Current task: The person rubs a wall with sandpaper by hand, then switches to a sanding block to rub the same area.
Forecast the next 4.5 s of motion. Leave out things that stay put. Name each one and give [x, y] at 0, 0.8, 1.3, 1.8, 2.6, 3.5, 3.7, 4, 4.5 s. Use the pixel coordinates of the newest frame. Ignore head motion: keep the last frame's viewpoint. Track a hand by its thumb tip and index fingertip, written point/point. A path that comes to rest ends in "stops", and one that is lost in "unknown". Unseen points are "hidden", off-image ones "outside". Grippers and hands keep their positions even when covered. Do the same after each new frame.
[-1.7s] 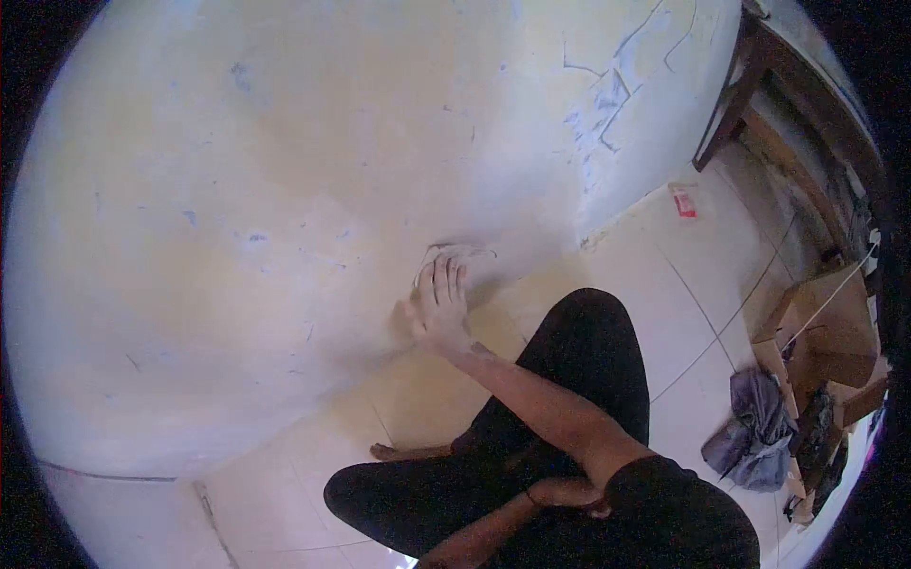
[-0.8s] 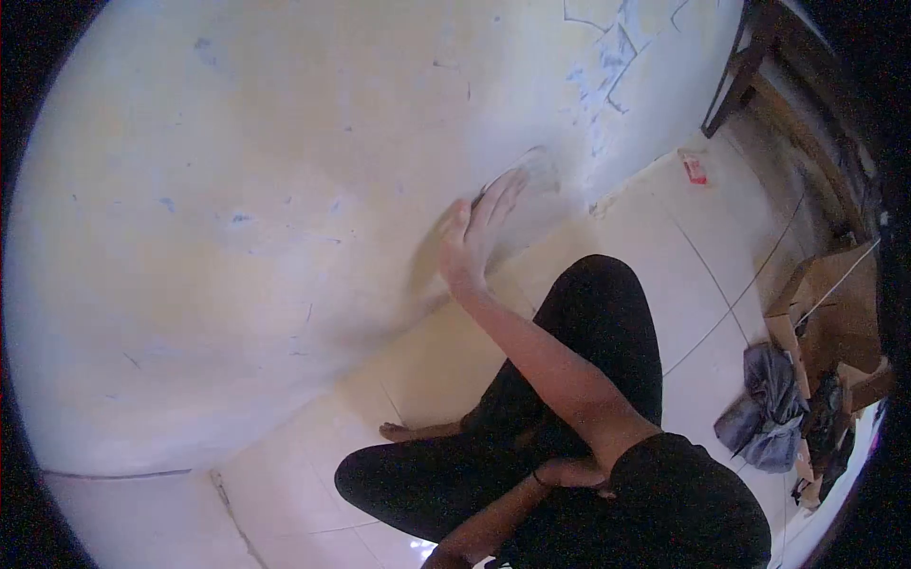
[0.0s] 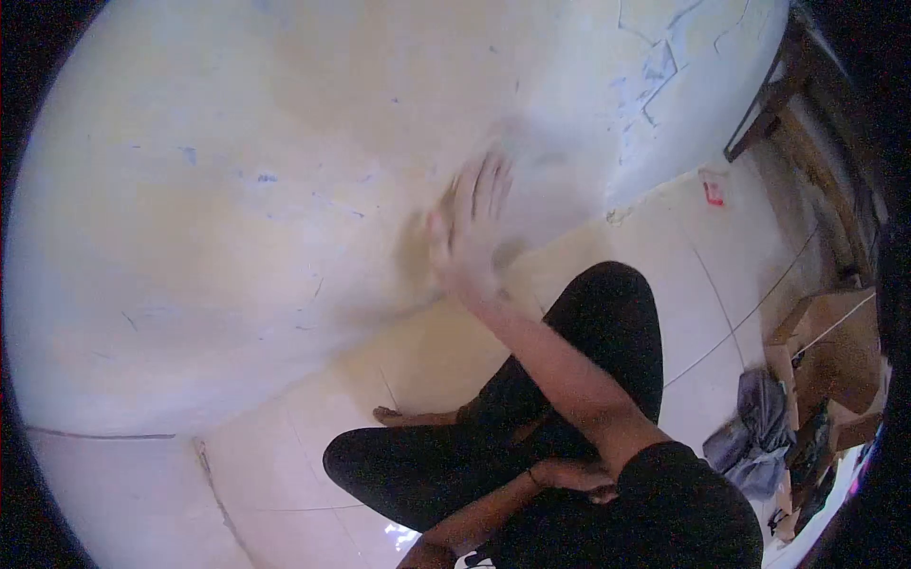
beige printed sandpaper sheet: [512, 156] [464, 202] [471, 160] [471, 90] [433, 142] [411, 242] [382, 167] [405, 232] [381, 145]
right hand: [433, 223]/[472, 175] [407, 242]/[432, 186] [406, 220]/[443, 158] [382, 198]/[431, 125] [367, 246]/[392, 180] [376, 284]/[376, 235] [347, 266]/[349, 204] [362, 283]/[362, 228] [348, 261]/[351, 193]

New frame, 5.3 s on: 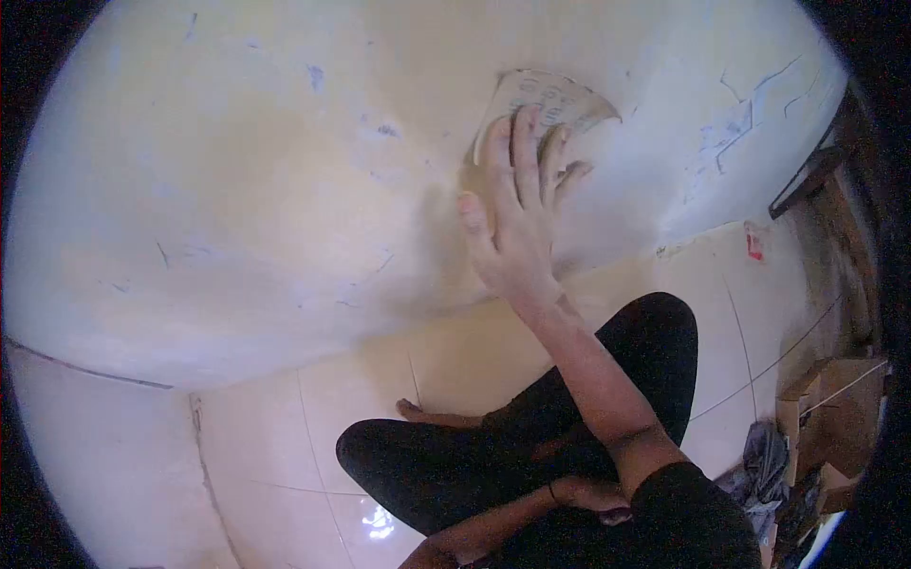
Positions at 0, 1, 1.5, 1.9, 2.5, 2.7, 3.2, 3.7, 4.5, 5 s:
beige printed sandpaper sheet: [541, 114] [505, 222] [539, 130] [532, 133] [521, 126] [517, 124] [490, 179] hidden hidden hidden
right hand: [449, 218]/[490, 146] [454, 259]/[479, 208] [456, 220]/[497, 159] [448, 229]/[493, 165] unknown

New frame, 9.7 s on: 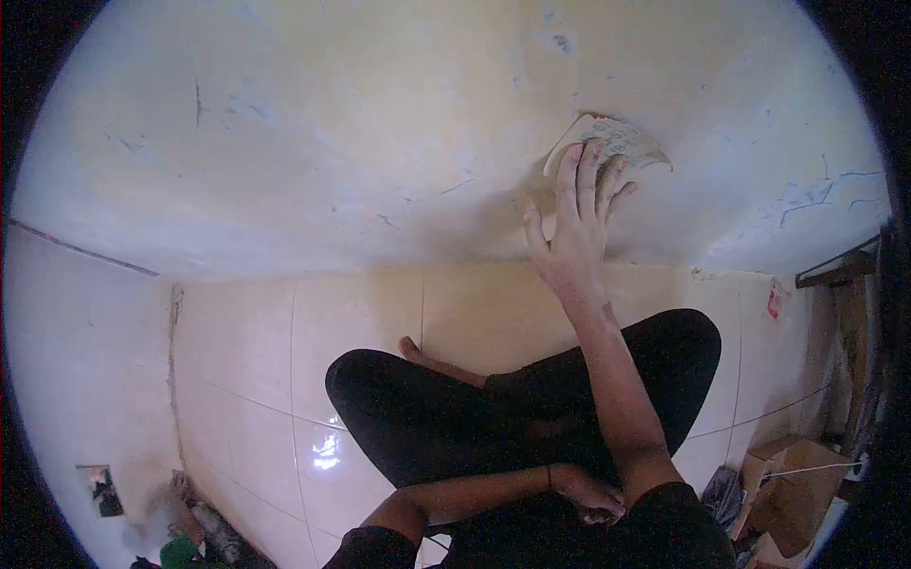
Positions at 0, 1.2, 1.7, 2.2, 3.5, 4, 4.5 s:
beige printed sandpaper sheet: hidden [665, 99] outside [562, 164] [728, 107] [676, 199] [753, 149]
left hand: [602, 518]/[610, 526] [614, 521]/[599, 526] [596, 526]/[611, 525] [604, 531]/[590, 531] [622, 516]/[603, 527] stops

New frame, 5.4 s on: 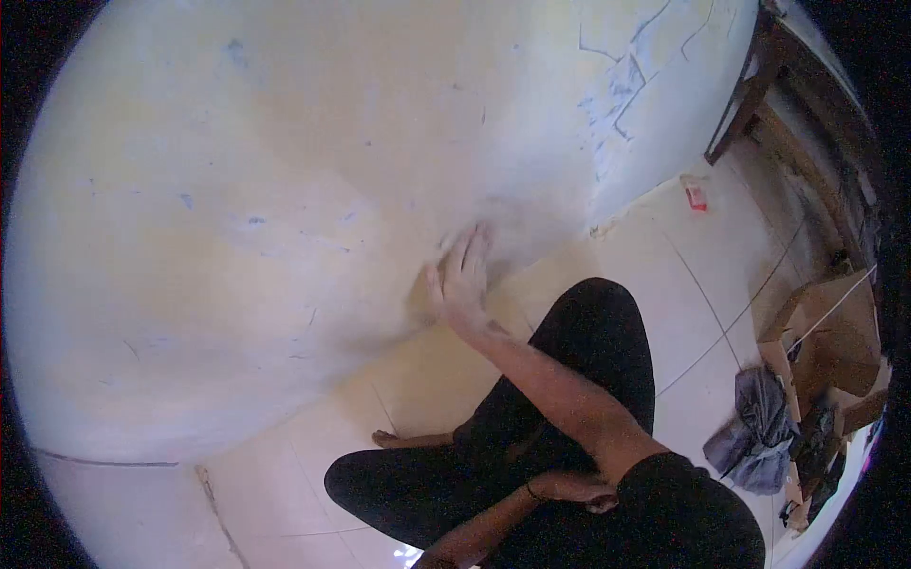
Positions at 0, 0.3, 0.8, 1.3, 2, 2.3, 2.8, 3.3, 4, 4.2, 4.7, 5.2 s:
beige printed sandpaper sheet: [478, 230] [492, 178] [445, 244] [455, 157] [448, 190] [447, 232] [472, 147] [452, 245] [444, 240] [446, 154] [454, 223] [487, 186]
left hand: [617, 496]/[592, 502] [620, 488]/[602, 503] [620, 485]/[601, 502] [617, 491]/[598, 505] [618, 490]/[614, 505] [623, 490]/[618, 505] [618, 491]/[609, 506] [623, 494]/[611, 507] [622, 487]/[604, 503] stops
right hand: [425, 250]/[472, 211] [434, 232]/[476, 184] [398, 286]/[429, 238] [393, 248]/[436, 186] [401, 253]/[428, 197] [401, 267]/[430, 220] [417, 235]/[453, 178] [413, 272]/[441, 228] [401, 275]/[427, 224] [394, 248]/[434, 189] [410, 258]/[445, 208] [422, 241]/[471, 196]

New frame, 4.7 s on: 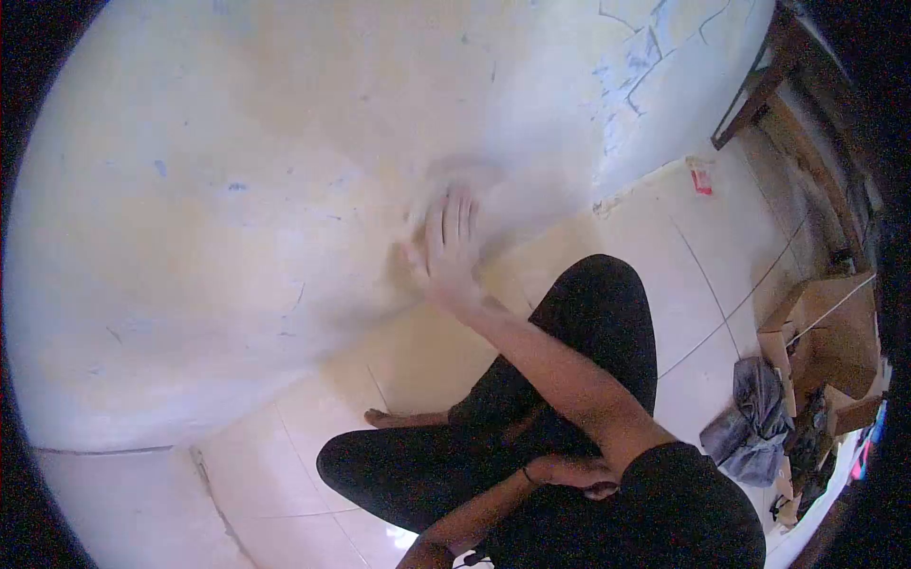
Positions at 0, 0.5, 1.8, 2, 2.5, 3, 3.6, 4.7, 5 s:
beige printed sandpaper sheet: [455, 192] [493, 153] [478, 181] [485, 109] [483, 176] [502, 178] [495, 186] [523, 181] [509, 172]
right hand: [406, 230]/[446, 176] [420, 211]/[475, 163] [425, 216]/[462, 168] [416, 199]/[465, 142] [422, 218]/[466, 169] [425, 220]/[471, 170] [436, 222]/[481, 179] [460, 204]/[497, 169] [453, 204]/[487, 166]

